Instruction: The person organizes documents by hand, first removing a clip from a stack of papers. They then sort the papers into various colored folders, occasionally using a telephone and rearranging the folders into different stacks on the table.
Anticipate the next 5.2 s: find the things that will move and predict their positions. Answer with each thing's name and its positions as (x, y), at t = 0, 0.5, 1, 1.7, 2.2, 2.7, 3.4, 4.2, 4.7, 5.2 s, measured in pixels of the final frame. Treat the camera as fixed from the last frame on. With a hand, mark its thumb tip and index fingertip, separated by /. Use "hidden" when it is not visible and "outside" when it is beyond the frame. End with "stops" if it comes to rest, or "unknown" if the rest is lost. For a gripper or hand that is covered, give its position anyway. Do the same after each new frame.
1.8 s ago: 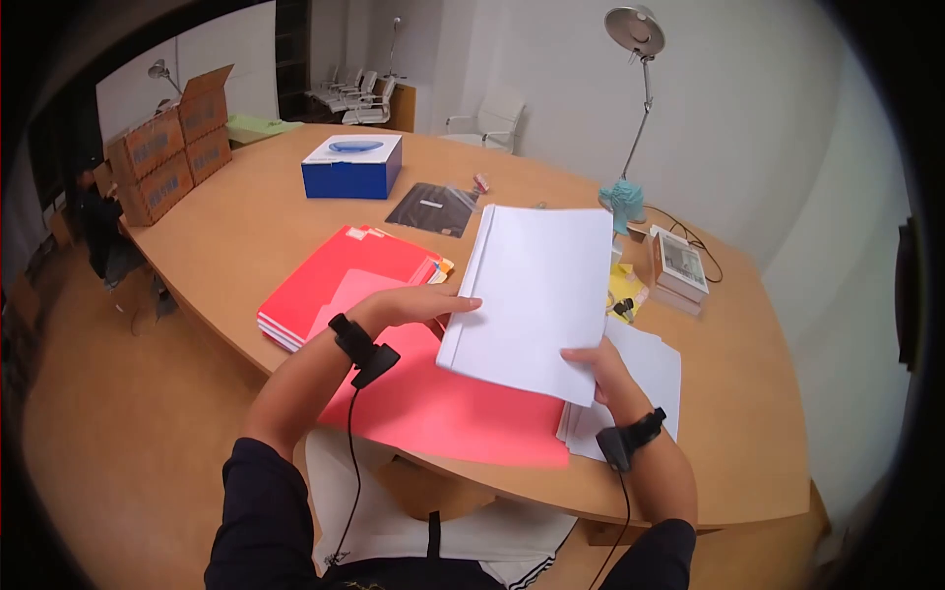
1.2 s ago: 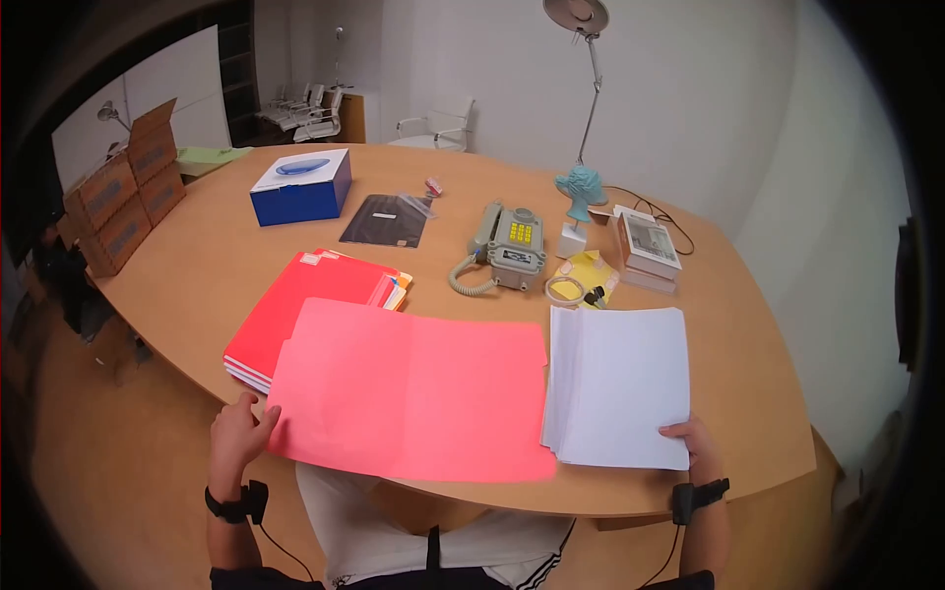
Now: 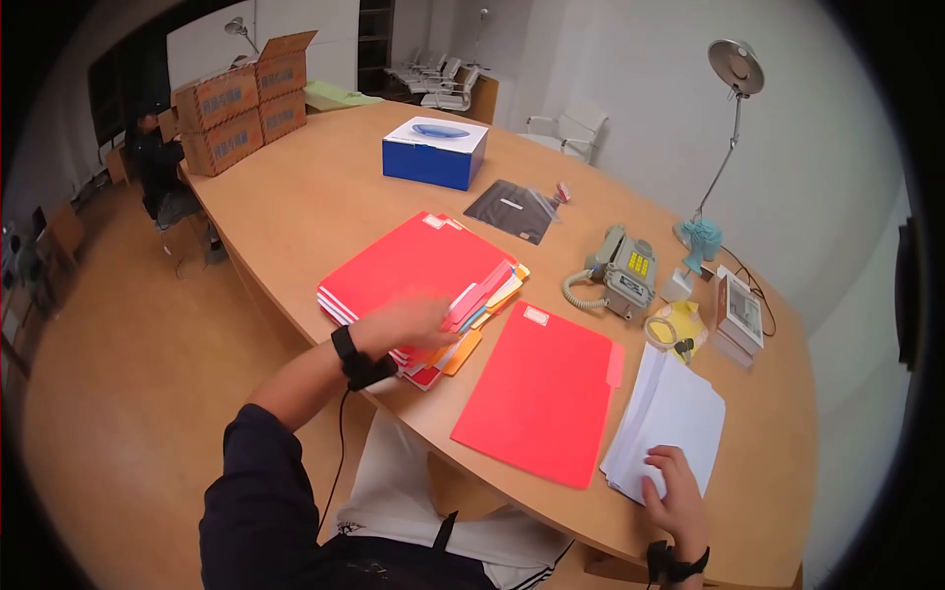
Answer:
red file folder: (409, 276) (420, 290) (457, 287) (569, 391) (557, 393) (551, 392) (537, 389) (544, 395) (541, 399) (539, 401)
sheaf of white papers: hidden hidden hidden hidden hidden hidden (595, 385) (669, 403) (684, 445) (678, 439)
left hand: (455, 345)/(446, 310) (440, 367)/(438, 318) (461, 345)/(456, 338) (600, 322)/(599, 291) (563, 310)/(568, 310) (555, 311)/(562, 315) (547, 302)/(551, 305) (559, 308)/(558, 310) stops
right hand: (649, 481)/(652, 462) (560, 435)/(554, 423) (566, 406)/(565, 384) (615, 349)/(605, 338) (614, 346)/(602, 347) (623, 345)/(623, 334) (608, 367)/(606, 365) (720, 385)/(715, 386) (726, 434)/(729, 446) (709, 423)/(718, 419)

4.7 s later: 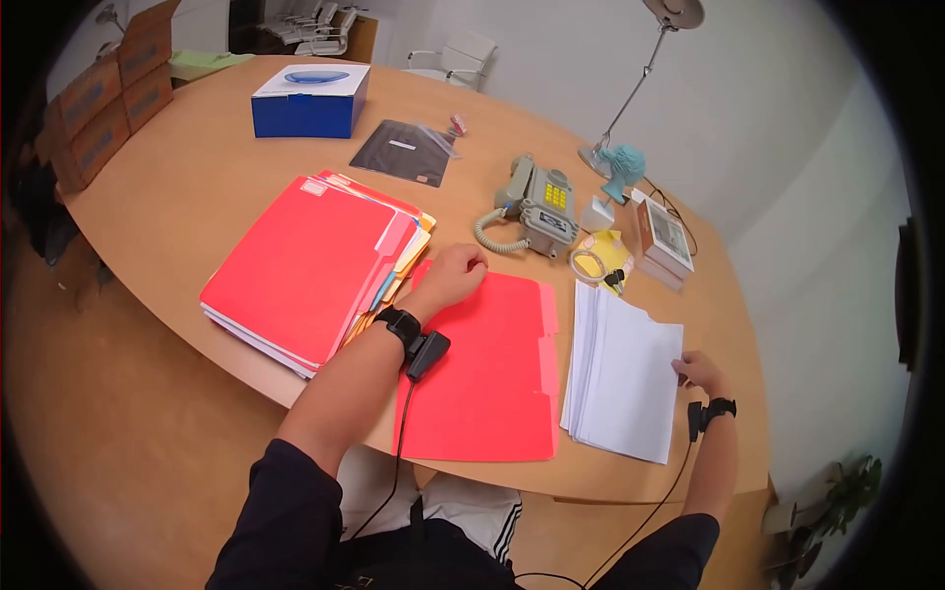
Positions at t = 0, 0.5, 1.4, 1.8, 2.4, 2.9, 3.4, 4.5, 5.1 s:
left hand: (480, 265)/(480, 266) (479, 265)/(478, 267) (478, 265)/(477, 268) (465, 253)/(460, 257) (459, 258)/(456, 257) (470, 323)/(458, 285) (463, 334)/(459, 306) outside outside
right hand: (675, 363)/(679, 374) (655, 355)/(664, 350) (596, 452)/(588, 403) (511, 444)/(500, 392) (463, 445)/(452, 403) (488, 394)/(488, 361) (546, 295)/(545, 277) (535, 306)/(531, 294) (535, 308)/(532, 300)

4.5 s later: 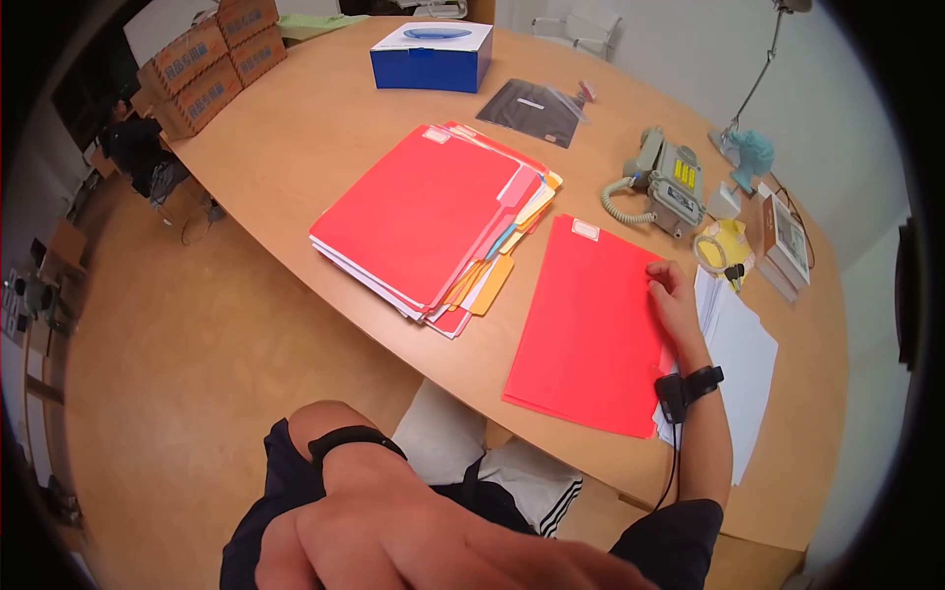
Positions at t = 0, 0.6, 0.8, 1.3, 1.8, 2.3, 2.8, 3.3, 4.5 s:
left hand: outside outside outside outside outside outside outside outside (294, 574)/outside

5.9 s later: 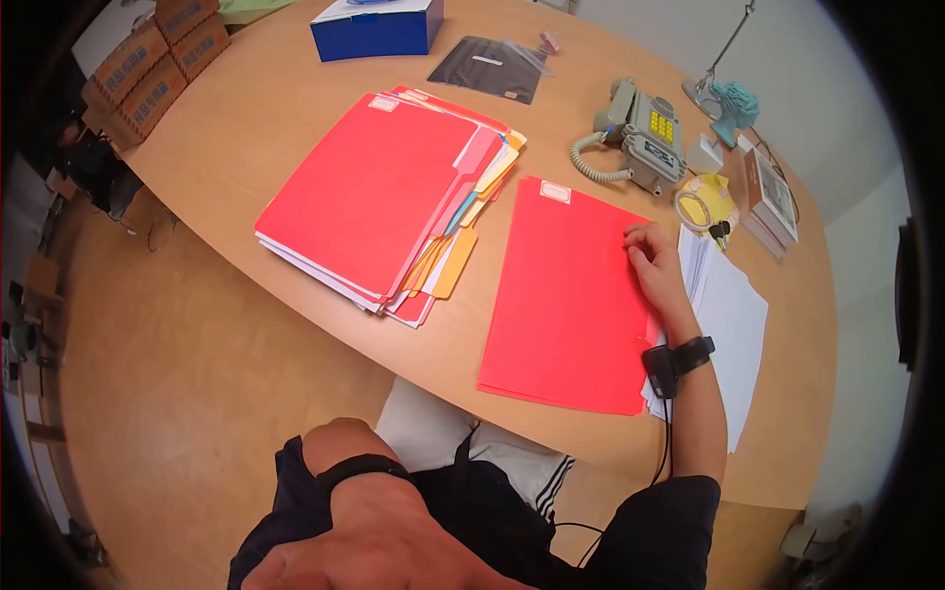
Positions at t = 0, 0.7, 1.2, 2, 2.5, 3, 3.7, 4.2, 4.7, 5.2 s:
red file folder: (372, 193) (372, 193) (386, 203) (540, 293) (546, 308) (546, 311) (474, 272) (492, 312) (532, 306) (562, 295)
sheaf of white papers: hidden hidden hidden hidden hidden hidden (550, 318) (566, 315) (694, 272) (736, 331)

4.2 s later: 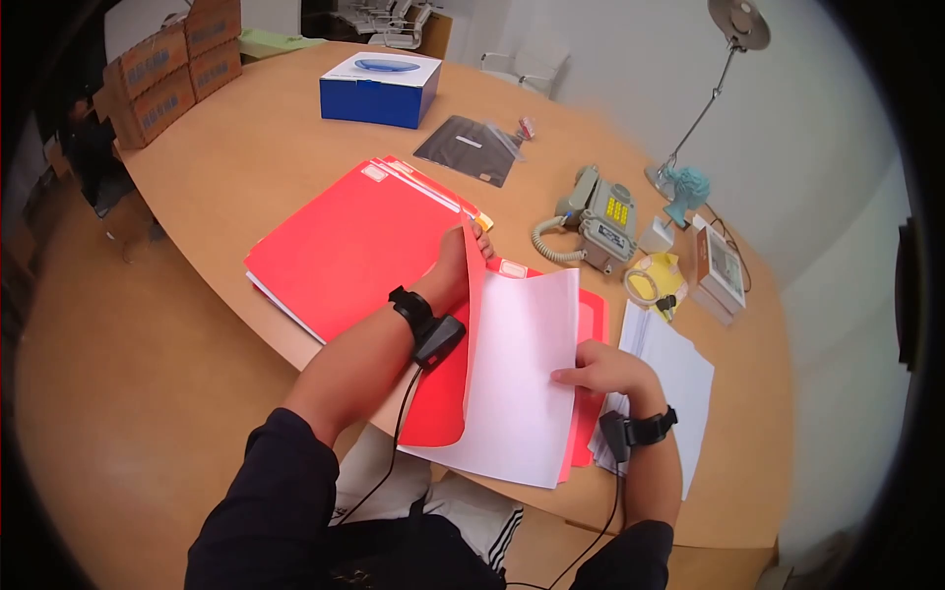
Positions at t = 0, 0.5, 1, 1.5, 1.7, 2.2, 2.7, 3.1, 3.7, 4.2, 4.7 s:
red file folder: (450, 369) (486, 363) (512, 355) (512, 355) (510, 354) (506, 355) (495, 375) (507, 376) stops
sheaf of white papers: (517, 376) (636, 338) (679, 390) (670, 399) (667, 397) (663, 390) (652, 401) stops
left hand: (473, 220)/(472, 233) (482, 225)/(485, 232) (485, 226)/(496, 234) (488, 228)/(499, 237) (488, 228)/(499, 238) (487, 228)/(499, 237) (512, 258)/(522, 255) (623, 349)/(619, 320) (632, 325)/(629, 319) (617, 317)/(616, 318) (626, 321)/(626, 318)
right hand: (554, 375)/(570, 384) (686, 336)/(678, 330) (717, 399)/(708, 401) (697, 417)/(708, 414) (695, 413)/(708, 405) (698, 406)/(708, 396) (704, 426)/(716, 407) (713, 389)/(709, 385) (715, 385)/(710, 384) (711, 377)/(706, 370) (719, 380)/(712, 378)

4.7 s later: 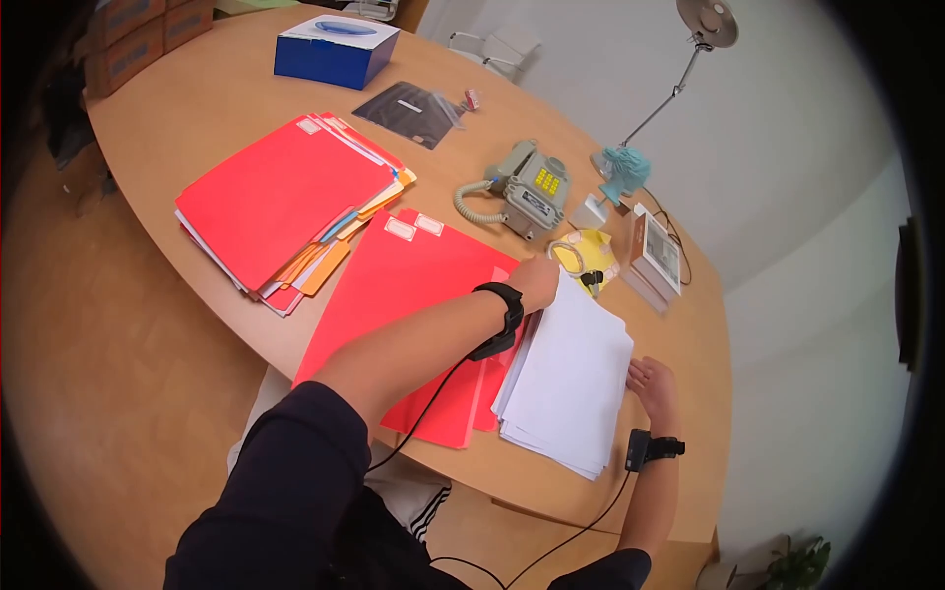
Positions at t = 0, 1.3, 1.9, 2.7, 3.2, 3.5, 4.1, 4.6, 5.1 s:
red file folder: (409, 305) (409, 305) (413, 333) (435, 315) (425, 304) stops
red file folder: (282, 201) (282, 201) (282, 201) (282, 201) (282, 191) (288, 207) (288, 204) (384, 237) (403, 300)
left hand: (545, 288)/(546, 285) (488, 307)/(476, 298) (345, 407)/(360, 330) (353, 370)/(362, 324) (279, 283)/(280, 213) (265, 322)/(279, 238) (243, 239)/(243, 234) (355, 294)/(378, 258) (396, 378)/(426, 353)
right hand: (645, 359)/(638, 357) (612, 377)/(624, 353) (509, 417)/(519, 367) (442, 433)/(448, 390) (449, 424)/(445, 397) (454, 422)/(448, 395) (452, 423)/(447, 393) (449, 427)/(446, 391) (458, 421)/(458, 392)

